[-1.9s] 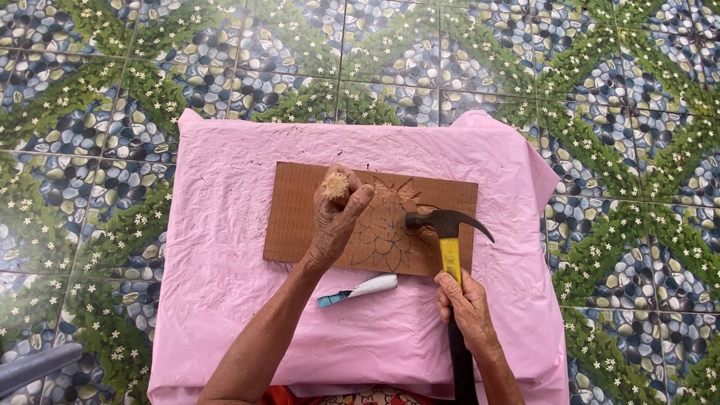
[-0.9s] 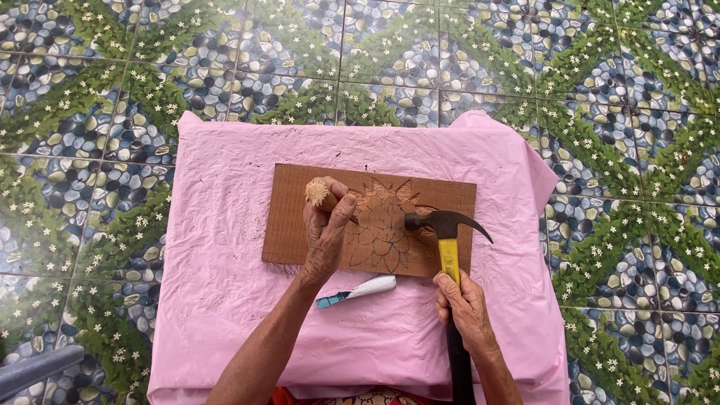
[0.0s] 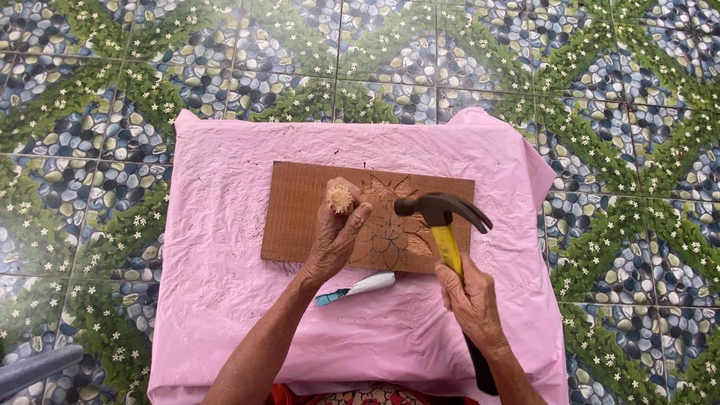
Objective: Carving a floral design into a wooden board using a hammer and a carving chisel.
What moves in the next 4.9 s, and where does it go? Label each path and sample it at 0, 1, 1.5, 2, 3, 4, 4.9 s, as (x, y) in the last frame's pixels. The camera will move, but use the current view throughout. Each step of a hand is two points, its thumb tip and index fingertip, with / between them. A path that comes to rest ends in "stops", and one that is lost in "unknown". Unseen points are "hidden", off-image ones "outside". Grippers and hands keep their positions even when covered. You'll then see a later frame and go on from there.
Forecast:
claw hammer with yellow and black handle: (448, 250) (406, 259) (419, 257) (430, 271) (449, 250) (475, 255) (490, 253)
wooden-handled carving chisel: (342, 205) (345, 209) hidden hidden (294, 205) (356, 176) (395, 173)
left hand: (365, 203)/(362, 204) (370, 214)/(358, 213) (365, 220)/(355, 210) (359, 214)/(354, 207) (322, 205)/(310, 206) (372, 184)/(377, 177) (403, 187)/(402, 182)
right hand: (440, 269)/(438, 271) (416, 274)/(415, 247) (428, 283)/(426, 247) (439, 280)/(426, 252) (447, 285)/(443, 242) (467, 278)/(472, 245) (484, 278)/(482, 249)

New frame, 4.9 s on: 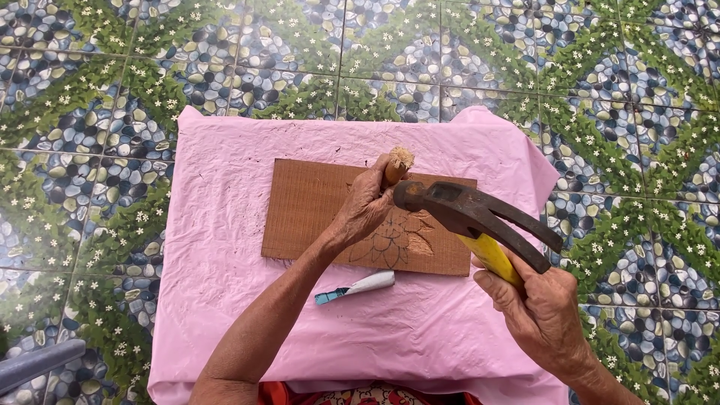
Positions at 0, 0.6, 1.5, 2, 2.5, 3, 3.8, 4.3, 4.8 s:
claw hammer with yellow and black handle: (488, 253) (480, 254) (425, 258) (425, 259) (424, 260) (430, 260) (468, 240) (484, 247) (474, 243)
wooden-handled carving chisel: (395, 171) (384, 180) (341, 197) (341, 197) (340, 197) (346, 205) (354, 217) (358, 213) (325, 207)
left hand: (402, 185)/(401, 180) (396, 191)/(399, 185) (362, 213)/(368, 209) (361, 217)/(366, 213) (362, 216)/(365, 212) (369, 221)/(366, 203) (374, 215)/(369, 219) (378, 213)/(367, 225) (352, 204)/(344, 210)
right hand: (482, 278)/(480, 249) (473, 279)/(471, 254) (431, 279)/(437, 269) (430, 279)/(442, 280) (428, 278)/(438, 277) (439, 276)/(434, 246) (477, 276)/(473, 237) (469, 268)/(478, 221) (471, 268)/(487, 263)

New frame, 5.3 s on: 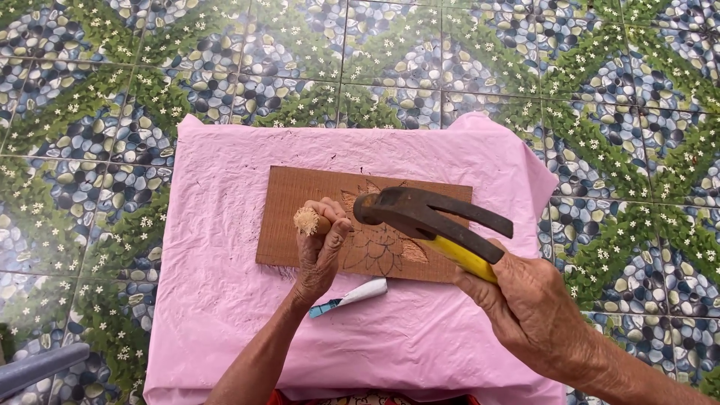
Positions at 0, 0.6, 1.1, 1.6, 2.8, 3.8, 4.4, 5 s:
claw hammer with yellow and black handle: (460, 255) (455, 269) (451, 272) (415, 279) (432, 265) (415, 251) (448, 248) (427, 256)
wooden-handled carving chisel: (316, 223) (319, 231) (322, 232) hidden (312, 235) hidden (348, 230) (346, 214)
left hand: (344, 219)/(338, 221) (346, 226)/(340, 228) (350, 226)/(344, 230) (363, 227)/(349, 229) (343, 229)/(332, 233) (362, 238)/(353, 214) (363, 227)/(358, 222) (360, 228)/(355, 210)
right hand: (461, 285)/(463, 237) (455, 291)/(456, 262) (450, 293)/(444, 244) (432, 295)/(429, 275) (435, 289)/(454, 276) (442, 272)/(437, 259) (454, 270)/(461, 249) (454, 275)/(441, 256)

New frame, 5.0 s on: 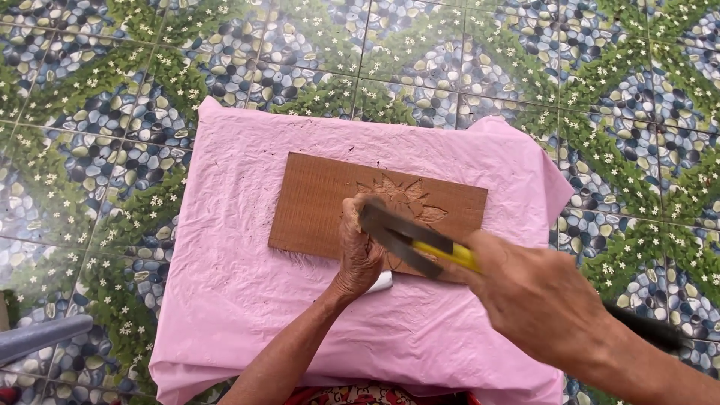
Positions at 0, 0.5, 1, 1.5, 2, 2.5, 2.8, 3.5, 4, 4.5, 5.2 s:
claw hammer with yellow and black handle: (447, 253) (440, 257) (446, 252) (451, 251) (451, 248) (450, 247) (451, 248) (540, 251) (456, 253) (507, 241) (482, 248)
wooden-handled carving chisel: (362, 207) (349, 228) (355, 226) (356, 225) (357, 224) (357, 224) (358, 221) (366, 213) (363, 219) (346, 209) (355, 211)
left hand: (375, 222)/(372, 203) (374, 231)/(371, 215) (378, 223)/(370, 221) (382, 224)/(373, 212) (383, 223)/(373, 212) (382, 223)/(370, 209) (379, 219)/(370, 208) (386, 217)/(374, 211) (382, 217)/(371, 206) (380, 206)/(367, 215) (384, 215)/(368, 211)
right hand: (472, 274)/(461, 254) (450, 277)/(469, 268) (456, 274)/(471, 261) (460, 275)/(475, 260) (461, 273)/(476, 260) (459, 271)/(475, 260) (459, 271)/(476, 257) (494, 274)/(483, 239) (476, 273)/(475, 253) (500, 265)/(507, 226) (480, 267)/(474, 225)

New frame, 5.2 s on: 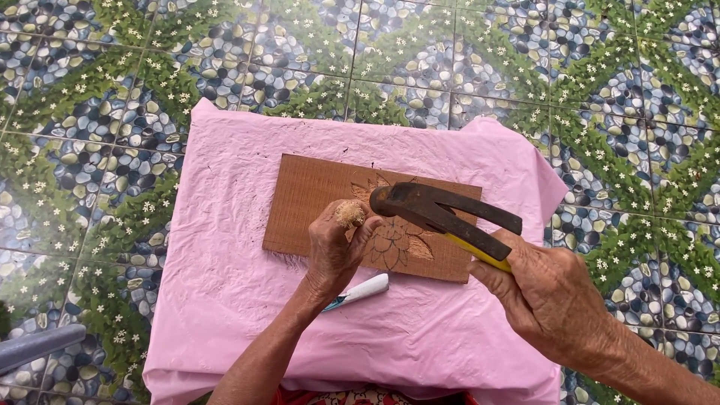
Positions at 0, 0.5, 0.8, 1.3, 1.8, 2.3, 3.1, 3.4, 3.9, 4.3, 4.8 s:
claw hammer with yellow and black handle: (477, 250) (501, 256) (438, 233) (451, 228) (486, 246) (470, 250) (467, 253) (467, 247) (450, 227) (442, 236) (480, 242)
wooden-handled carving chisel: (350, 215) (353, 213) (353, 214) (361, 216) (339, 207) (342, 210) (346, 212) (351, 209) (353, 211) (353, 212) (331, 207)
left hand: (379, 218)/(363, 215) (376, 214)/(363, 214) (372, 214)/(362, 211) (378, 217)/(370, 206) (367, 207)/(359, 207) (361, 215)/(356, 203) (367, 217)/(359, 206) (371, 214)/(365, 202) (373, 216)/(363, 207) (366, 214)/(363, 203) (357, 207)/(352, 202)
right hand: (475, 269)/(469, 227) (488, 284)/(488, 255) (449, 260)/(463, 243) (459, 254)/(479, 242) (483, 268)/(494, 240) (470, 273)/(486, 253) (468, 274)/(485, 257) (465, 273)/(470, 236) (456, 255)/(469, 235) (456, 261)/(471, 251) (475, 265)/(480, 221)

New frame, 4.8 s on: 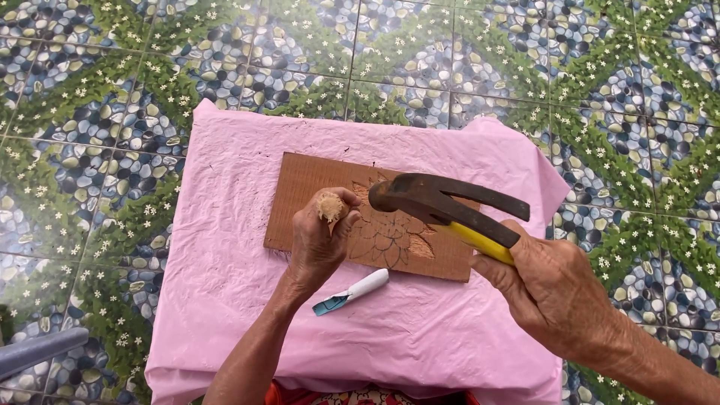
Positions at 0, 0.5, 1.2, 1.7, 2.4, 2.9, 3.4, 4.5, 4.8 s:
claw hammer with yellow and black handle: (481, 242) (468, 248) (464, 242) (476, 221) (475, 228) (464, 236) (463, 236) (424, 237) (450, 254)
wooden-handled carving chisel: (332, 208) (339, 212) (347, 210) (356, 206) (329, 204) (329, 211) (331, 211) (336, 215) (338, 218)
right hand: (477, 265)/(481, 221) (467, 269)/(473, 230) (482, 261)/(484, 251) (476, 257)/(480, 220) (473, 258)/(478, 233) (467, 261)/(489, 262) (466, 263)/(482, 253) (438, 254)/(452, 246) (459, 262)/(452, 246)

